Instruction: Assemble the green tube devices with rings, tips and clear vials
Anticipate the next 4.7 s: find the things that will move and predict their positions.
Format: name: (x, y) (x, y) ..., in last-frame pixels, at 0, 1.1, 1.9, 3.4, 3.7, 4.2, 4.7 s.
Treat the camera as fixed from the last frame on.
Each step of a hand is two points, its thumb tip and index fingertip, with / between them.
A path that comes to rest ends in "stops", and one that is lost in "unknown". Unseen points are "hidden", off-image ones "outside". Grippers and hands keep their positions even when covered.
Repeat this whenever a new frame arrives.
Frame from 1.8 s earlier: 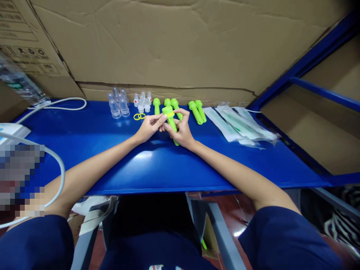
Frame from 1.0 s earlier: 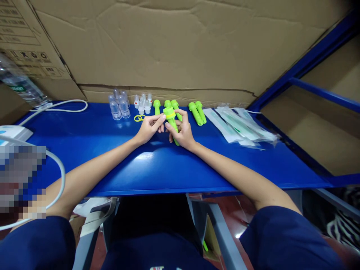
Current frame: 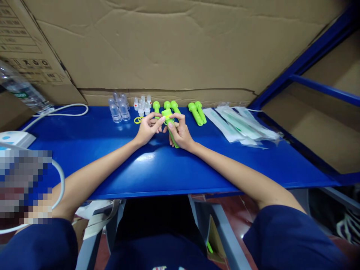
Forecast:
green plastic tube: (171, 127) (169, 126) (170, 127) (161, 121) (157, 118) (160, 115) (199, 84)
yellow ring: (168, 117) (166, 117) (168, 118) (151, 111) (147, 108) (156, 102) (204, 63)
left hand: (168, 118)/(163, 119) (167, 119)/(164, 122) (166, 118)/(164, 120) (152, 106)/(149, 119) (146, 103)/(148, 114) (145, 103)/(151, 112) (141, 118)/(144, 112)
right hand: (168, 125)/(168, 118) (167, 127)/(168, 118) (165, 128)/(169, 111) (164, 129)/(163, 118) (162, 133)/(160, 119) (162, 134)/(157, 130) (187, 106)/(188, 97)

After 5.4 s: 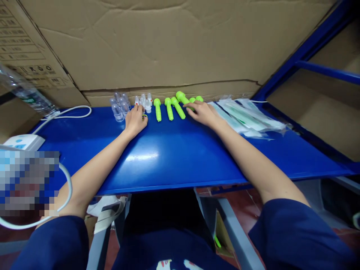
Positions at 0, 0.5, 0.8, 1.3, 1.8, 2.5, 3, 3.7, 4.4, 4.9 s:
green plastic tube: (193, 103) (193, 103) (193, 103) (199, 103) (197, 104) (193, 101) (174, 110) (166, 119) stops
yellow ring: hidden hidden hidden (141, 110) (145, 114) (152, 113) (144, 115) (148, 109) (152, 112) (151, 111)
left hand: (144, 117)/(144, 112) (143, 116)/(145, 111) (141, 114)/(142, 110) (140, 107)/(141, 105) (144, 114)/(146, 104) (153, 109)/(151, 105) (149, 105)/(151, 107) (153, 109)/(156, 107) (158, 114)/(157, 110) (156, 111)/(155, 104)
right hand: (186, 109)/(183, 106) (184, 113)/(182, 109) (186, 114)/(185, 107) (194, 108)/(195, 104) (194, 113)/(196, 106) (188, 108)/(190, 103) (170, 121)/(167, 111) (166, 127)/(162, 118) (167, 126)/(163, 117) (168, 126)/(164, 116)

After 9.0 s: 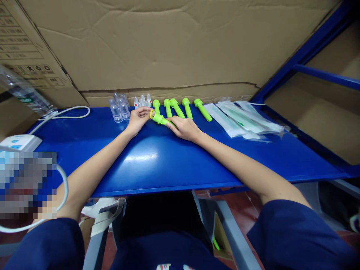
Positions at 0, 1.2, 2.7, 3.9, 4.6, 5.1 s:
green plastic tube: (164, 121) (171, 126) (174, 128) (175, 128) (176, 125) (178, 125)
yellow ring: (152, 114) (161, 112) (163, 114) (166, 114) (171, 111) (172, 111)
yellow ring: hidden hidden hidden (159, 116) (143, 118) (143, 118)
left hand: (157, 115)/(153, 111) (165, 117)/(164, 110) (166, 118)/(164, 112) (167, 118)/(165, 112) (165, 124)/(170, 111) (165, 125)/(170, 112)
right hand: (166, 124)/(165, 121) (162, 127)/(164, 110) (165, 130)/(166, 116) (166, 129)/(168, 115) (167, 125)/(171, 108) (168, 123)/(174, 110)

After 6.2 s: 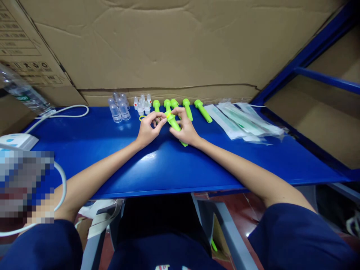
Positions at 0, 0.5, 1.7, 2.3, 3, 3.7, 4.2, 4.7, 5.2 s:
green plastic tube: (176, 127) (176, 123) (175, 123) (170, 124) (174, 125) (174, 127) stops
left hand: (167, 120)/(166, 119) (168, 120)/(168, 117) (165, 120)/(168, 117) (164, 122)/(170, 118) (167, 120)/(163, 112) (168, 120)/(165, 114) (167, 119)/(165, 116) stops

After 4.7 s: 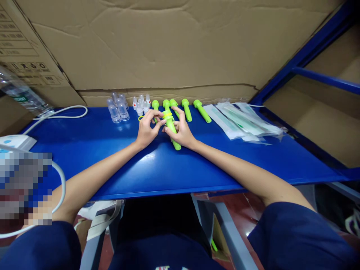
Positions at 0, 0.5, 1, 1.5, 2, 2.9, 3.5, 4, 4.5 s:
green plastic tube: (172, 130) (173, 130) (173, 128) (174, 126) (171, 124) stops
left hand: (165, 120)/(163, 117) (166, 120)/(163, 118) (167, 120)/(166, 117) (169, 123)/(169, 116) (167, 122)/(167, 115) (167, 124)/(167, 111) (167, 123)/(167, 110) (163, 121)/(168, 108) (163, 121)/(167, 107)

